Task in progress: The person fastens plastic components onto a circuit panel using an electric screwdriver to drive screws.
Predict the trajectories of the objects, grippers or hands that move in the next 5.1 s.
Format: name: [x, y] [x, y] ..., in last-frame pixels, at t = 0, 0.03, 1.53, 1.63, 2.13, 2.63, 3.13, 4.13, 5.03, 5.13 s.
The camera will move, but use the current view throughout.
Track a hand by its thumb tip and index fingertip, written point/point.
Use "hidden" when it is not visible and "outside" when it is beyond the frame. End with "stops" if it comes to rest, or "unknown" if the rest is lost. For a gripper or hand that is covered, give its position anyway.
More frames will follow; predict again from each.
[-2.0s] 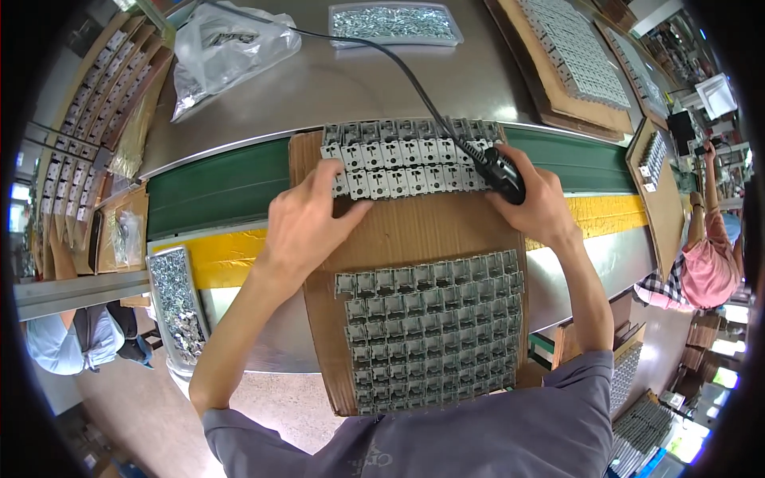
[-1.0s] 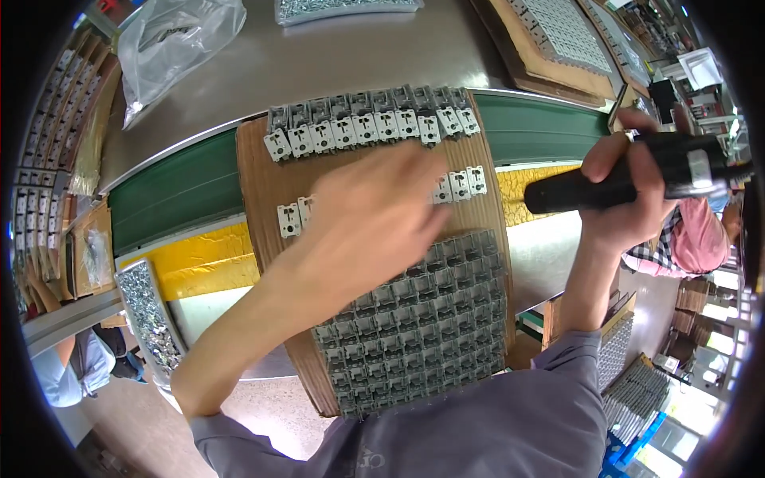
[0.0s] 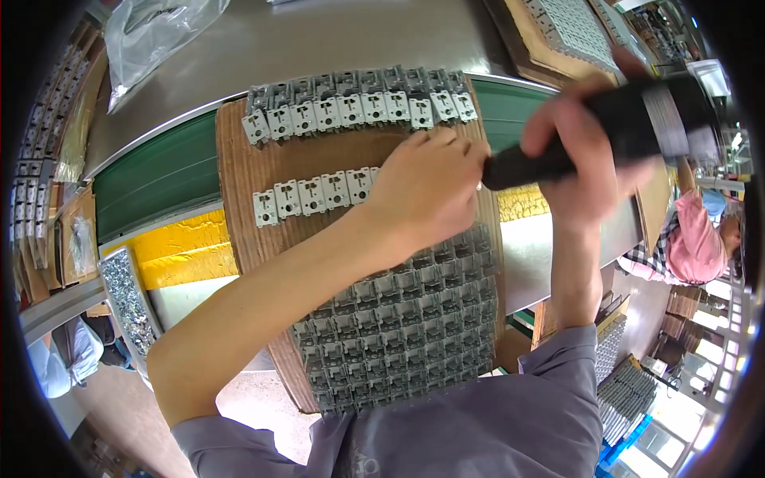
black electric screwdriver: [604, 131] [595, 112] [580, 266] [591, 224] [577, 142] [578, 193] [554, 283] [524, 104] [516, 124] [526, 158]
left hand: [462, 183]/[472, 161] [461, 182]/[470, 162] [449, 188]/[460, 164] [442, 191]/[456, 165] [427, 186]/[437, 165] [430, 187]/[436, 166] [426, 192]/[437, 168] [411, 191]/[422, 153] [390, 192]/[405, 159] [392, 192]/[407, 160]
right hand: [568, 111]/[608, 48] [559, 91]/[586, 33] [538, 211]/[569, 177] [553, 185]/[605, 126] [515, 115]/[572, 26] [508, 119]/[563, 38] [537, 221]/[594, 163] [492, 87]/[526, 15] [487, 94]/outside [505, 117]/[550, 8]

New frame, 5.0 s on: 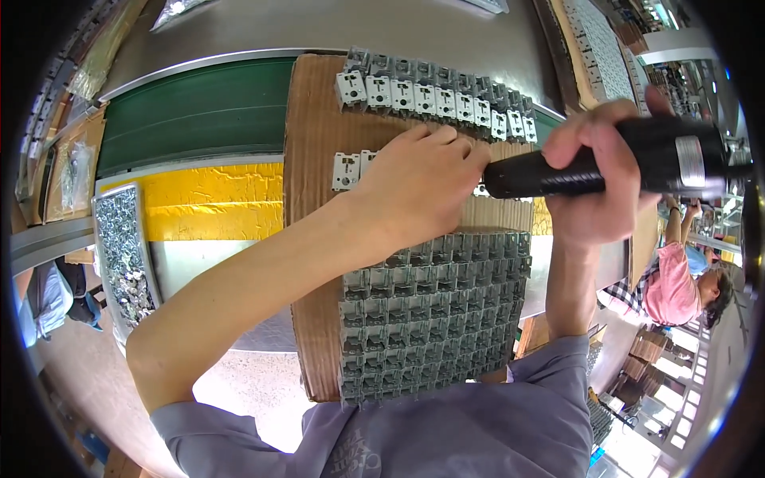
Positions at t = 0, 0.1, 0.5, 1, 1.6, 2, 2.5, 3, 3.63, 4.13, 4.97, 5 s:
black electric screwdriver: [610, 163] [613, 188] [599, 132] [599, 196] [590, 211] [592, 196] [581, 196] [573, 187] [582, 151] [573, 120] [536, 318] [524, 316]
left hand: [453, 186]/[473, 160] [455, 188]/[474, 162] [453, 185]/[470, 158] [436, 185]/[456, 156] [435, 183]/[457, 157] [439, 186]/[454, 162] [414, 184]/[430, 159] [418, 183]/[443, 147] [419, 181]/[444, 146] [420, 178]/[443, 151] [416, 183]/[438, 151] [411, 183]/[435, 151]
right hand: [606, 138]/[636, 81] [615, 159]/[649, 96] [589, 107]/[608, 62] [580, 176]/[656, 93] [570, 166]/[632, 90] [558, 172]/[634, 83] [537, 160]/[606, 62] [544, 144]/[606, 39] [566, 103]/[608, 48] [541, 76]/[579, 13] [521, 244]/[653, 195] [496, 251]/[634, 203]

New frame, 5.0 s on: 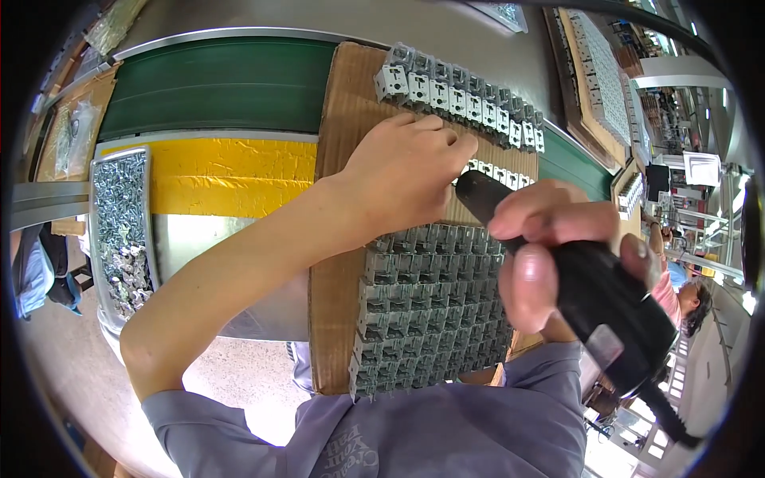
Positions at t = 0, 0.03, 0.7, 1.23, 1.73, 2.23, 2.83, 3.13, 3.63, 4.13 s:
black electric screwdriver: [571, 281] [566, 276] [570, 107] [570, 152] [562, 160] [555, 102] [579, 129] [550, 148] [519, 61] [605, 94]
left hand: [435, 178]/[457, 150] [430, 178]/[454, 150] [418, 169]/[447, 140] [395, 167]/[421, 139] [398, 164]/[425, 135] [397, 163]/[428, 133] [382, 175]/[401, 142] [370, 162]/[393, 139] [372, 164]/[393, 136] [365, 181]/[383, 152]
right hand: [554, 224]/[654, 184] [536, 228]/[644, 186] [551, 87]/[579, 31] [573, 122]/[607, 50] [527, 98]/[563, 24] [512, 69]/outside [545, 83]/[597, 17] [486, 97]/[569, 5] [477, 26]/outside [567, 41]/[591, 4]

